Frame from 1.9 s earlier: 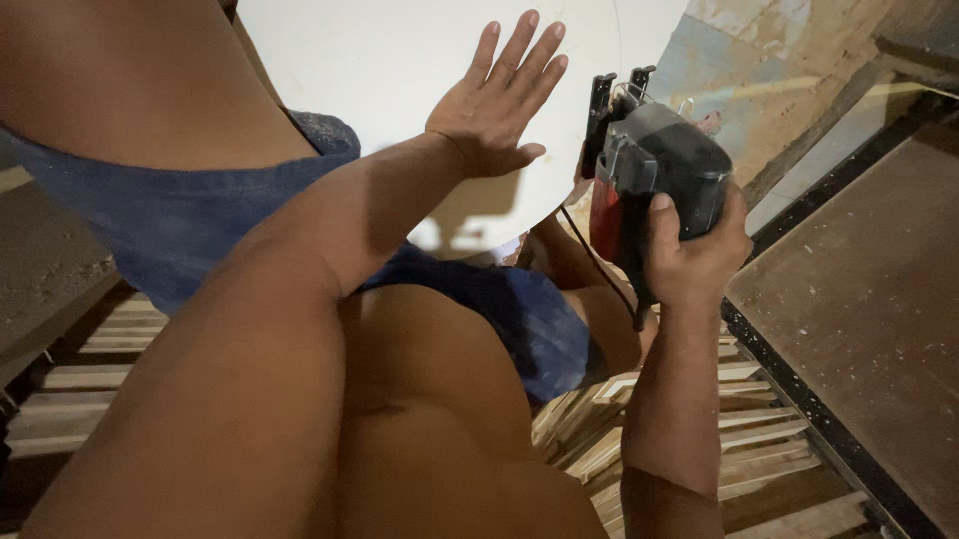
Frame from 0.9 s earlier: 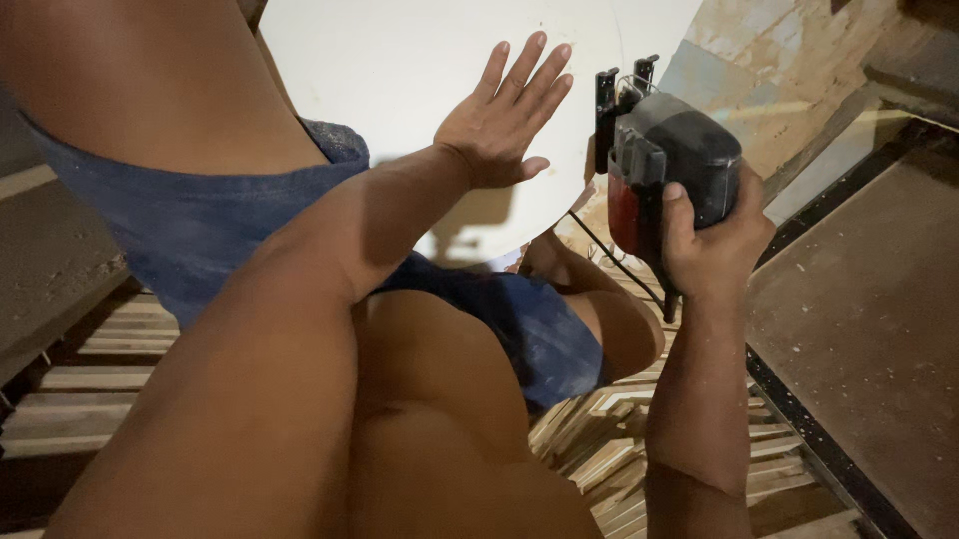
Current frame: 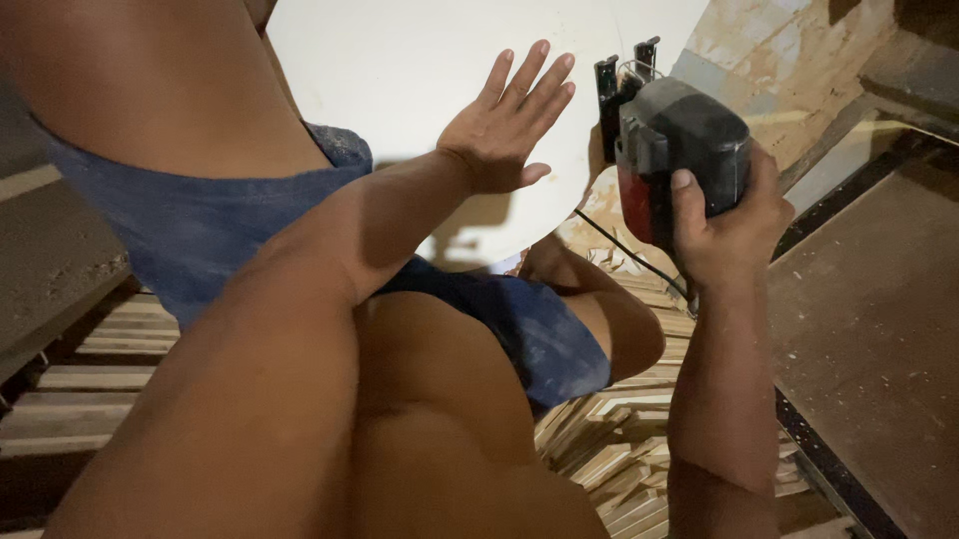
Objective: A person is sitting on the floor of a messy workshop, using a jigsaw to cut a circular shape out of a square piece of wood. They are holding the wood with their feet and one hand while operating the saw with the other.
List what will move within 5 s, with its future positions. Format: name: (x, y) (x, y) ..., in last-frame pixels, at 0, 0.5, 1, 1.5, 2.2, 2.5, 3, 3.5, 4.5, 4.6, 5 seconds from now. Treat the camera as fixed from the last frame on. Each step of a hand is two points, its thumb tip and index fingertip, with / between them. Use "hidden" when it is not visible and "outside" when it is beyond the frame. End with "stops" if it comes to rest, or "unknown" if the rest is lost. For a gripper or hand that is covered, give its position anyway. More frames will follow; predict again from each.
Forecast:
black and red jigsaw: (674, 150) (676, 134) (676, 123) (675, 108) (675, 89) (676, 79) (674, 67) (669, 55) (660, 30) (659, 28) (655, 21)
right hand: (686, 175)/(730, 142) (690, 161)/(736, 128) (692, 148)/(740, 112) (693, 137)/(743, 94) (695, 121)/(742, 72) (694, 113)/(744, 62) (694, 101)/(745, 45) (690, 91)/(741, 30) (683, 70)/outside (682, 68)/outside (677, 60)/outside

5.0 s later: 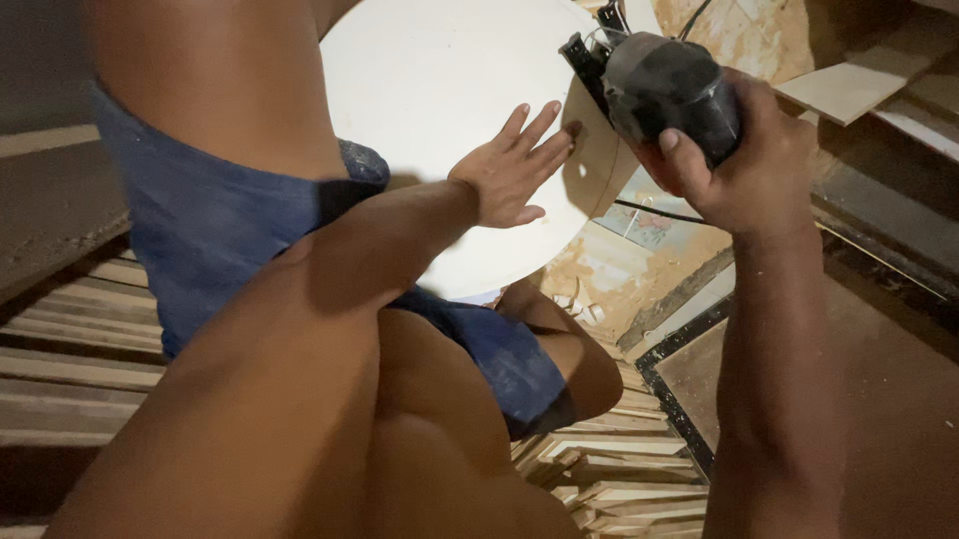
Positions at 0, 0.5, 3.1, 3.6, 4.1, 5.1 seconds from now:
black and red jigsaw: (659, 99) (666, 92) (595, 287) (600, 280) (608, 274) (619, 263)
white plywood board: (469, 136) (477, 129) (450, 150) stops
left hand: (544, 217)/(572, 143) (548, 213)/(574, 142) (581, 202)/(608, 116) (585, 196)/(606, 120) unknown
right hand: (674, 133)/(718, 79) (669, 138)/(719, 66) (604, 304)/(636, 293) (610, 299)/(642, 289) (618, 294)/(647, 283) (628, 281)/(661, 270)

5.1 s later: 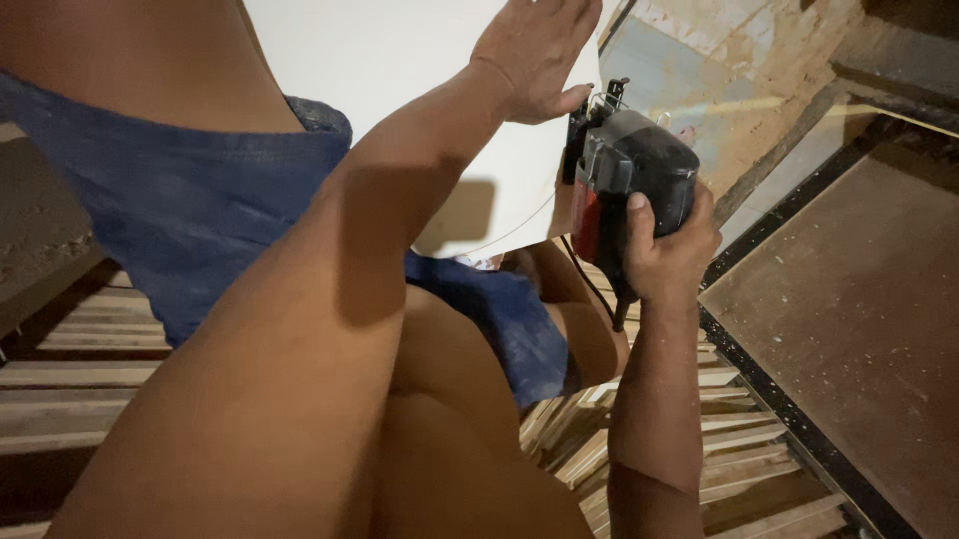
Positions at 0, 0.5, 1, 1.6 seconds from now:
black and red jigsaw: (629, 180) (634, 171) (638, 162) (640, 157)
left hand: (591, 91)/outside (594, 82)/outside (593, 75)/outside (593, 67)/outside
right hand: (642, 197)/(680, 179) (647, 188)/(684, 163) (651, 181)/(691, 154) (653, 174)/(694, 148)

